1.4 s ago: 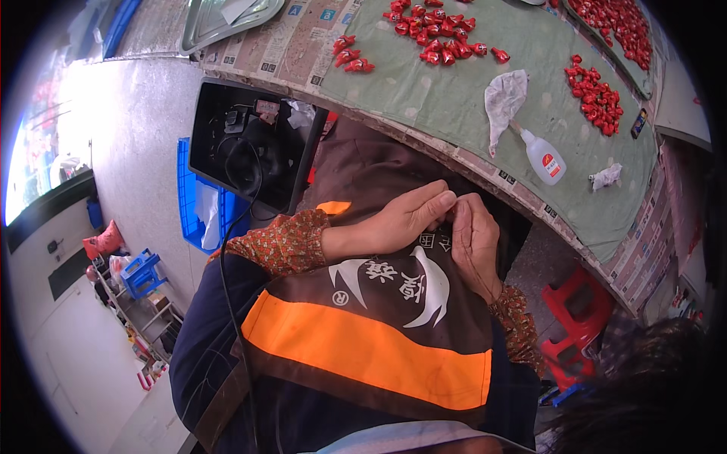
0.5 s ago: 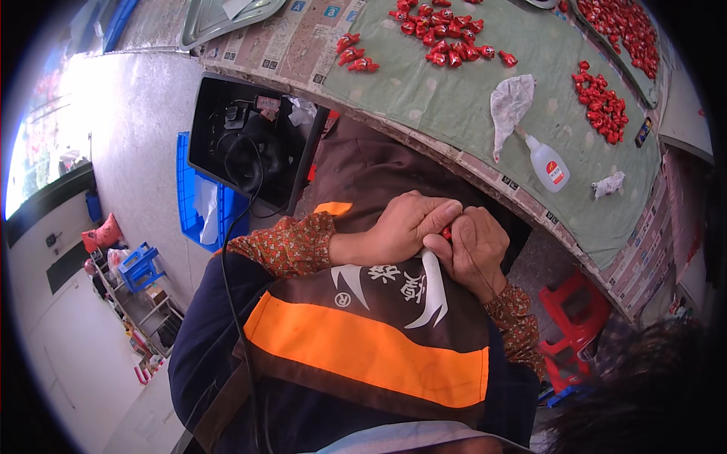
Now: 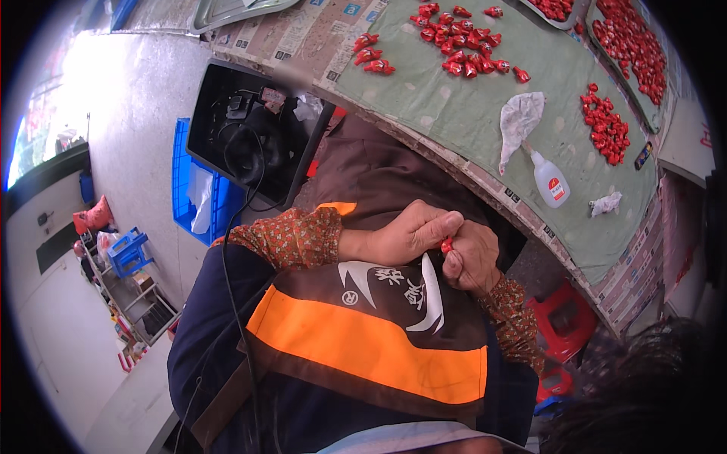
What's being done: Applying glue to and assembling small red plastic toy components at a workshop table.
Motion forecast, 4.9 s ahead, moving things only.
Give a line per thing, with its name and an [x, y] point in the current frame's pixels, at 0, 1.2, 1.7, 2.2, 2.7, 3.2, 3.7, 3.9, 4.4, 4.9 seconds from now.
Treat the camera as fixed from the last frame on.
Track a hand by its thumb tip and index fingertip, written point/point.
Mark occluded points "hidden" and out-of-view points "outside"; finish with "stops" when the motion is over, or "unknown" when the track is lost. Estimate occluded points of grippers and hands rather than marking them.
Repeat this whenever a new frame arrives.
red plastic toy assembly: [446, 245] [453, 240] [456, 235] [451, 233] [450, 230] [448, 232] [450, 230] [452, 230] [458, 233] [451, 230]
left hand: [456, 222]/[443, 239] [457, 218]/[453, 234] [457, 210]/[453, 229] [452, 209]/[454, 225] [448, 212]/[441, 225] [442, 212]/[441, 220] [443, 216]/[443, 215] [446, 219]/[439, 216] [449, 233]/[446, 221] [445, 229]/[447, 218]
right hand: [443, 246]/[452, 241] [460, 233]/[450, 231] [468, 222]/[454, 230] [466, 222]/[449, 225] [455, 233]/[450, 224] [447, 235]/[458, 222] [450, 231]/[462, 226] [452, 231]/[463, 227] [453, 239]/[461, 224] [452, 240]/[461, 227]

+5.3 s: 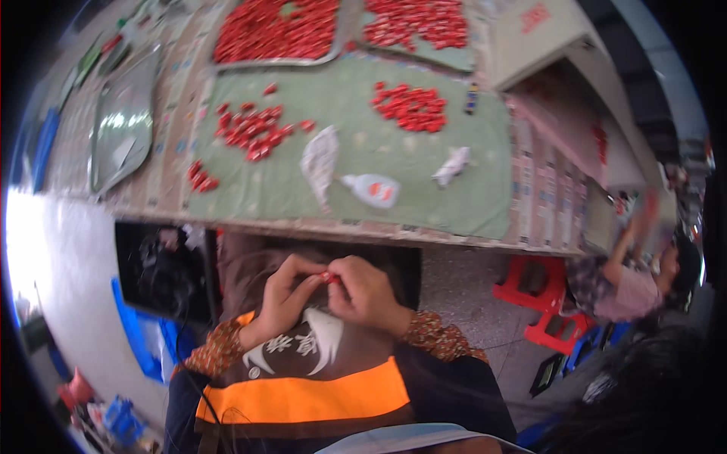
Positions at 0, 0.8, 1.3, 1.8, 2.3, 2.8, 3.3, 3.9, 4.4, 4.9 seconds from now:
red plastic toy assembly: [329, 277] [559, 118] hidden hidden hidden hidden hidden hidden hidden hidden
red plastic toy assembly: [206, 186] [206, 186] [206, 186] [206, 186] [206, 186] [206, 186] [211, 187] [208, 209] [216, 214] [221, 209]
left hand: [317, 277]/[319, 269] [297, 228]/[302, 222] [299, 233]/[302, 224] [306, 233]/[310, 223] [280, 236]/[269, 241] [194, 205]/[185, 198] [209, 201]/[201, 189] [203, 213]/[203, 203] [209, 219]/[212, 217] [217, 215]/[216, 214]
right hand: [338, 280]/[337, 269] [564, 116]/[564, 118] [558, 97]/[562, 97] [567, 120]/[567, 114] [513, 190]/[506, 180] [344, 247]/[331, 238] [228, 191]/[216, 170] [220, 212]/[209, 194] [227, 218]/[219, 208] [232, 213]/[226, 204]

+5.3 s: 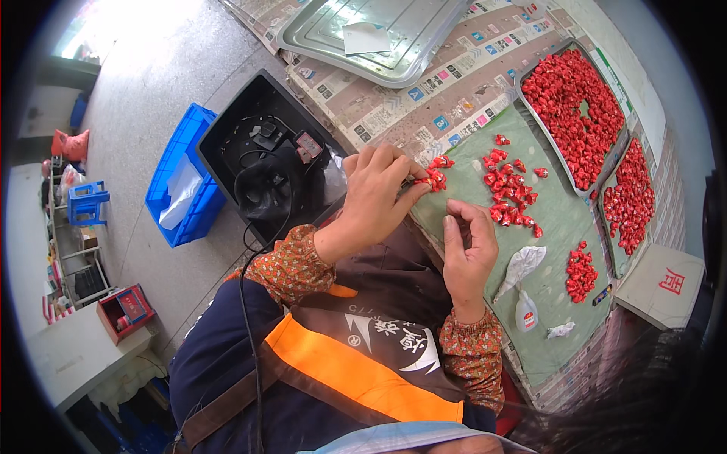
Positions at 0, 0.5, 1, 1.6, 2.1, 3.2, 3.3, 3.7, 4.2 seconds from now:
white plastic glue bottle: [526, 312] [526, 312] [526, 313] [530, 315] [500, 340] [475, 346] stops
red plastic toy assembly: [425, 183] [432, 170] stops
red cone-shaped toy part: hidden [496, 213] [506, 220] [501, 243] [483, 293] [466, 295] stops
left hand: [424, 189]/[415, 178] [431, 178]/[425, 165] [492, 222]/[499, 213] [498, 247]/[500, 237] [482, 277]/[486, 286] [463, 279]/[471, 290] [463, 280]/[470, 290] [462, 282]/[470, 291] [460, 286]/[468, 291]
right hand: [451, 219]/[452, 204] [481, 264]/[483, 253] [524, 317]/[547, 302] [523, 316]/[545, 302] [494, 342]/[514, 324] [468, 344]/[488, 333] stops

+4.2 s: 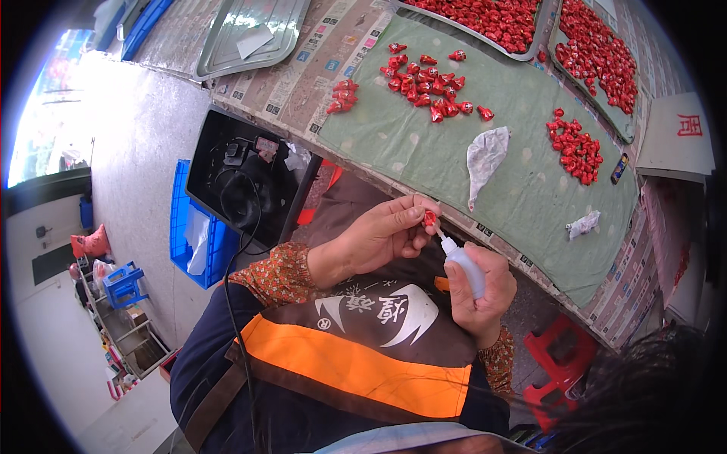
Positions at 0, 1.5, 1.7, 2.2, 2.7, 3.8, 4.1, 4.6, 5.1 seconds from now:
white plastic glue bottle: [465, 269] [464, 271] [469, 271] [463, 270] [509, 207] [523, 192] stops
small crumpled white tissue: [583, 224] [583, 224] [583, 224] [583, 224] [583, 224] [583, 224] [583, 224] [580, 223] [431, 223]
red cone-shaped toy part: [429, 218] [424, 212] [422, 209] [424, 208] [419, 204] [421, 213] [416, 211] [428, 218] [419, 232]
left hand: [417, 206]/[434, 210] [418, 215]/[423, 203] [417, 214]/[419, 198] [418, 213]/[423, 195] [407, 193]/[415, 205] [413, 199]/[402, 208] [405, 196]/[397, 205] [418, 202]/[406, 213] [418, 211]/[406, 221]
right hand: [446, 266]/[469, 247] [447, 266]/[468, 249] [453, 267]/[475, 251] [448, 268]/[470, 249] [505, 212]/[522, 197] [589, 238]/[597, 232] [602, 246]/[608, 240] [573, 226]/[590, 217] [444, 254]/[437, 227]

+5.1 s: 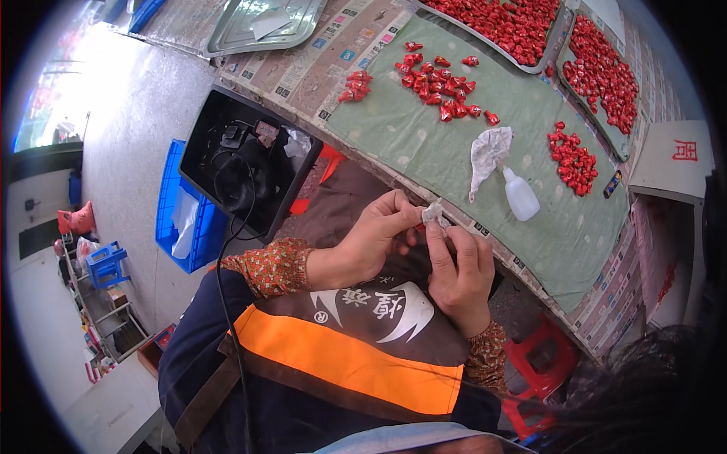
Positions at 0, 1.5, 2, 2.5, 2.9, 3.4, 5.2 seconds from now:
small crumpled white tissue: [435, 216] [573, 235] [571, 242] stops
red cone-shaped toy part: [419, 226] [423, 219] [433, 212] [435, 195] [443, 195] [445, 205] [437, 233]
small round red toy part: hidden hidden hidden hidden [574, 187] [467, 218] [442, 235]
left hand: [420, 205]/[407, 214] [420, 202]/[410, 212] [422, 200]/[433, 202] [424, 180]/[439, 186] [431, 181]/[446, 187] [432, 194]/[446, 198] [429, 234]/[429, 226]
right hand: [442, 249]/[438, 222] [574, 246]/[583, 238] [584, 230]/[590, 222] [566, 182]/[574, 178] [568, 181]/[574, 181] [475, 226]/[483, 218] [446, 239]/[448, 234]

